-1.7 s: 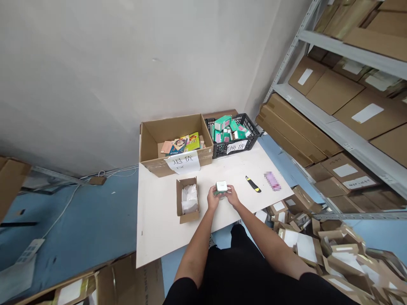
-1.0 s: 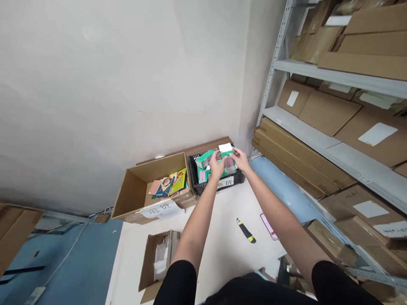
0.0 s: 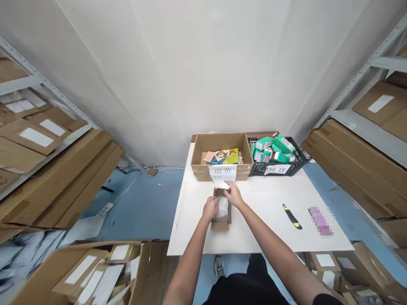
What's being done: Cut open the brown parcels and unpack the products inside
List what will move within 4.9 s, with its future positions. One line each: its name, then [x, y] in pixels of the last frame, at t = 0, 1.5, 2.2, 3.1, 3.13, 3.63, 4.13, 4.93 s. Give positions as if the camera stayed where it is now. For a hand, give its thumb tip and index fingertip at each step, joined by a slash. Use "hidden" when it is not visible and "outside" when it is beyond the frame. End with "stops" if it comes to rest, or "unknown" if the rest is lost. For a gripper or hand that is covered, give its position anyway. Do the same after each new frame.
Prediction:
open brown parcel with white padding: [221, 208] outside hidden hidden hidden hidden hidden hidden
left hand: [218, 204]/[222, 199] outside outside outside outside outside outside outside
right hand: [226, 191]/[223, 180] outside outside [139, 304]/[128, 292] outside/[119, 299] outside outside outside

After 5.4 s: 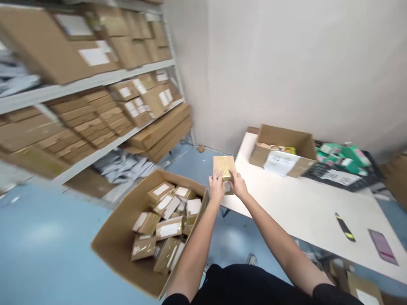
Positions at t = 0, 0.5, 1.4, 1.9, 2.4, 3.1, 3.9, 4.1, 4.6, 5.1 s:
taped brown parcel with white label: [224, 169] [283, 194] [281, 188] [286, 188] [288, 190] stops
black and yellow utility knife: [345, 227] [345, 227] [345, 227] [343, 219] [323, 209] [321, 208] [318, 207] [308, 208] [313, 199] [315, 211]
left hand: [223, 182]/[223, 172] [277, 207]/[284, 197] [276, 196]/[278, 180] [282, 196]/[278, 179] [286, 199]/[280, 181] [286, 201]/[283, 183] [286, 201]/[284, 185] [288, 202]/[282, 186] [296, 204]/[282, 191] [300, 207]/[294, 195]
right hand: [230, 182]/[229, 170] [286, 208]/[288, 197] [293, 193]/[293, 185] [349, 226]/[350, 219] [323, 207]/[325, 201] [289, 189]/[285, 183] [313, 205]/[316, 199] [300, 200]/[310, 199] [313, 193]/[311, 194] [312, 202]/[315, 206]

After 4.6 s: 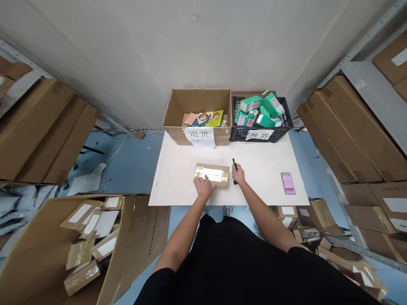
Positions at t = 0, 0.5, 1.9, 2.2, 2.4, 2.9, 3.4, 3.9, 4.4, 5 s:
taped brown parcel with white label: [212, 175] [211, 173] [212, 174] [212, 175] [213, 175] [216, 173] [223, 172] [218, 170] stops
black and yellow utility knife: [235, 170] [237, 182] [237, 189] [236, 193] [234, 196] [232, 183] [239, 162] [239, 176] [245, 179] [245, 181]
left hand: [216, 184]/[204, 174] [222, 184]/[218, 172] [205, 184]/[205, 168] [205, 185]/[205, 168] [207, 185]/[206, 168] [210, 177]/[207, 165] [212, 185]/[216, 175] [215, 187]/[222, 169] [228, 180]/[222, 169] [227, 179]/[222, 168]
right hand: [232, 166]/[232, 165] [231, 175]/[233, 179] [230, 181]/[232, 185] [230, 187]/[232, 190] [230, 187]/[232, 191] [227, 178]/[232, 179] [231, 161]/[236, 160] [230, 176]/[236, 173] [238, 169]/[239, 175] [236, 175]/[238, 179]

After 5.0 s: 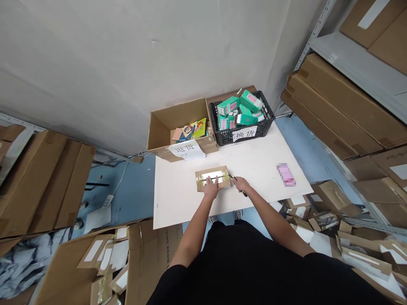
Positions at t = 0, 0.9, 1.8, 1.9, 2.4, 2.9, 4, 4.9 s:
taped brown parcel with white label: [213, 179] [219, 183] [190, 186] [183, 189] [177, 193] [188, 191] [189, 187] [202, 184]
black and yellow utility knife: [239, 185] [232, 174] [202, 188] [196, 189] [187, 194] [183, 182] [205, 193] [225, 181]
left hand: [223, 186]/[216, 176] [216, 193]/[210, 183] [187, 204]/[186, 189] [179, 206]/[178, 192] [171, 206]/[173, 184] [189, 203]/[183, 183] [192, 197]/[185, 183] [208, 190]/[203, 180]
right hand: [231, 180]/[233, 184] [226, 168]/[228, 172] [199, 179]/[201, 185] [193, 180]/[195, 185] [181, 188]/[184, 189] [183, 186]/[180, 178] [203, 199]/[204, 188] [221, 177]/[221, 180]

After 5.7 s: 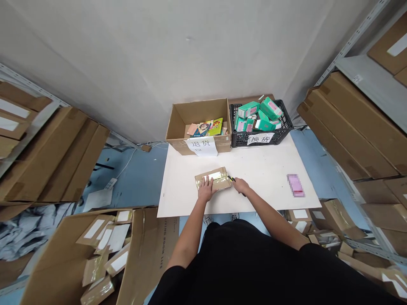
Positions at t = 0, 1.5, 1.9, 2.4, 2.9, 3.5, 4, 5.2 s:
taped brown parcel with white label: [213, 180] [214, 179] [218, 183] [217, 183] [217, 183] [212, 182] [214, 181] [204, 181]
black and yellow utility knife: [237, 185] [231, 185] [236, 168] [241, 185] [242, 188] [253, 191] [254, 187] [254, 187]
left hand: [219, 188]/[212, 178] [210, 189]/[219, 177] [230, 191]/[220, 180] [224, 192]/[219, 181] [224, 191]/[219, 181] [219, 187]/[213, 179] [208, 182]/[204, 173] [188, 183]/[189, 177]
right hand: [231, 181]/[233, 184] [223, 184]/[227, 184] [230, 169]/[234, 169] [235, 178]/[239, 184] [235, 183]/[239, 188] [252, 185]/[253, 187] [224, 182]/[227, 178] [213, 176]/[216, 169]

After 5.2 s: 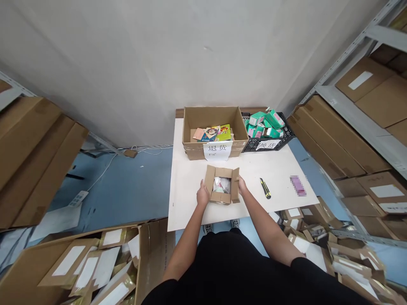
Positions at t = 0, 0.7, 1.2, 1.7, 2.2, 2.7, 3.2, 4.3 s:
taped brown parcel with white label: [222, 185] [221, 191] [222, 191] [224, 192] [223, 190] [224, 190] [223, 189] [209, 185]
green and pink product box: [222, 186] [222, 186] [222, 186] [219, 189] [216, 190] [216, 190] [215, 193] [234, 185]
left hand: [206, 188]/[205, 182] [218, 208]/[217, 204] [216, 212]/[218, 206] [217, 211]/[218, 207] [217, 208]/[218, 206] [217, 208]/[219, 205] [216, 208]/[218, 205] [202, 201]/[205, 199]
right hand: [231, 180]/[232, 173] [226, 190]/[224, 189] [227, 180]/[225, 168] [220, 201]/[218, 182] [226, 187]/[224, 181] [219, 189]/[224, 179] [220, 189]/[221, 181] [239, 188]/[239, 180]

